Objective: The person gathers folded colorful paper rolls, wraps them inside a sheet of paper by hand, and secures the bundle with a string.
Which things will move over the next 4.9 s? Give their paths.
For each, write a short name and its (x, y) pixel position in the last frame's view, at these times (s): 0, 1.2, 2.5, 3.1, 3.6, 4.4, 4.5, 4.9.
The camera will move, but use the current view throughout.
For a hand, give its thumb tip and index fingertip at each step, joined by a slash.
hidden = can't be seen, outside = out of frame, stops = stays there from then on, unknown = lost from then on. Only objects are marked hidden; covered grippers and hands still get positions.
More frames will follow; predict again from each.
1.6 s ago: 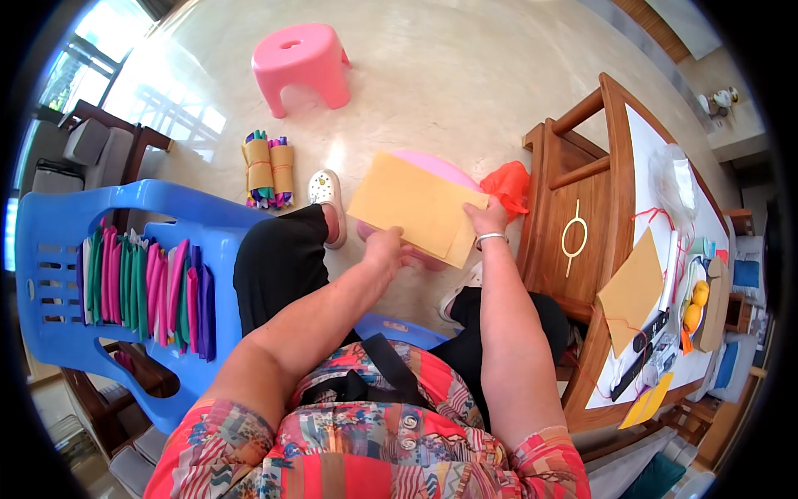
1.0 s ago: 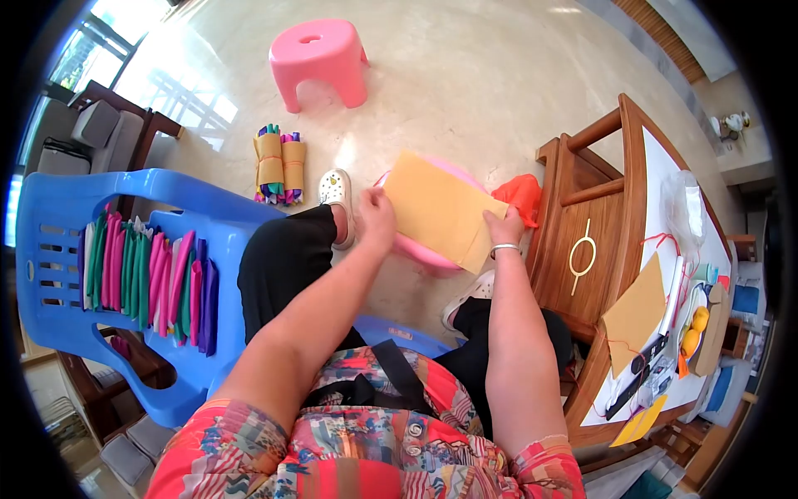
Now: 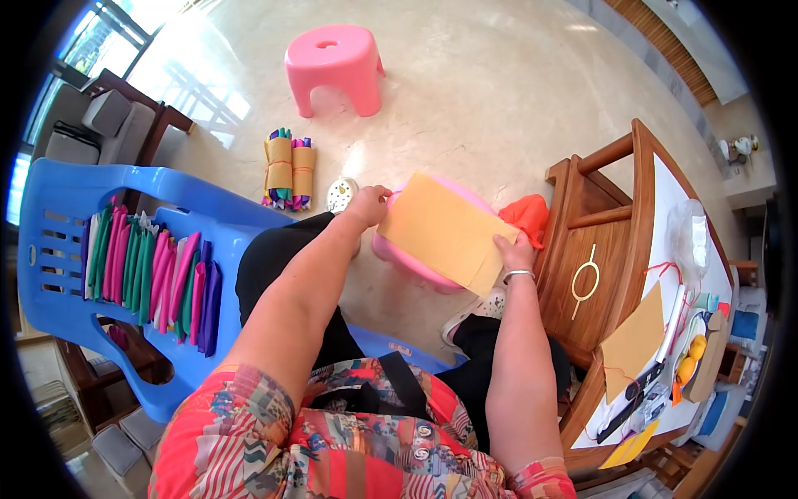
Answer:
red string: (393, 195) (382, 212) hidden hidden hidden (380, 216) stops
left hand: (384, 202)/(390, 194) (369, 211)/(373, 210) (394, 210)/(383, 207) (389, 208)/(380, 203) (283, 177)/(281, 169) (298, 300)/(299, 292) (304, 292)/(302, 284) (315, 288)/(314, 273)
right hand: (493, 235)/(503, 225) (494, 233)/(504, 224) (495, 255)/(497, 253) (496, 251)/(500, 250) (546, 213)/(541, 215) (522, 300)/(526, 293) (532, 312)/(536, 306) (547, 309)/(547, 315)

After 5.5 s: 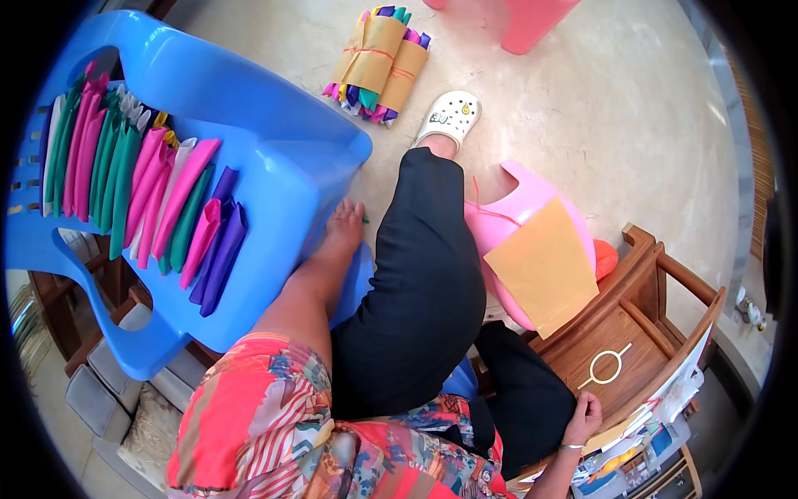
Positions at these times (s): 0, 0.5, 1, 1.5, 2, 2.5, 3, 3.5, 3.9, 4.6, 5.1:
green paper roll: (363, 218) (344, 218) (367, 219) (275, 385) (233, 495) (198, 453) (233, 444) (233, 439) (212, 443) (211, 458) (210, 459)
white paper roll: hidden (376, 200) (386, 199) (323, 288) (278, 409) (270, 333) (301, 317) (302, 314) (287, 319) (290, 328) (290, 329)
pink paper roll: (201, 243) (201, 243) (201, 243) (201, 243) (201, 243) (202, 240) (202, 237) (176, 244) (225, 272) (263, 285) (264, 287)
long pink paper roll: (182, 196) (182, 196) (182, 196) (182, 196) (182, 196) (182, 196) (182, 196) (182, 196) (182, 196) (184, 188) (195, 173)
left hand: (356, 219)/(356, 210) (372, 204)/(364, 196) (387, 207)/(369, 190) (295, 236)/(259, 184) (185, 399)/(194, 320) (141, 267)/(143, 215) (194, 271)/(181, 244) (169, 261)/(165, 243) (189, 298)/(197, 262) (154, 255)/(136, 238) (169, 234)/(157, 222)
right hand: (585, 394)/(581, 396) (585, 391)/(581, 394) (581, 403)/(577, 403) (568, 426)/(577, 408) (279, 426)/(266, 379) (229, 342)/(236, 301) (248, 334)/(263, 278) (248, 335)/(265, 276) (236, 337)/(244, 285) (237, 343)/(243, 299) (238, 342)/(244, 302)

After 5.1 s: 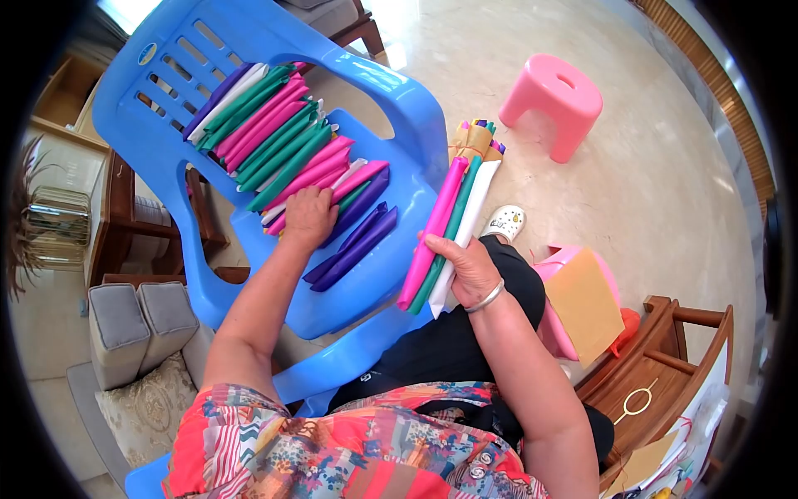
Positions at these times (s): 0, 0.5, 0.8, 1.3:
long pink paper roll: (343, 188) (403, 210) (426, 216) (421, 223)
left hand: (332, 207)/(329, 193) (400, 229)/(402, 216) (415, 233)/(418, 221) (415, 236)/(418, 227)

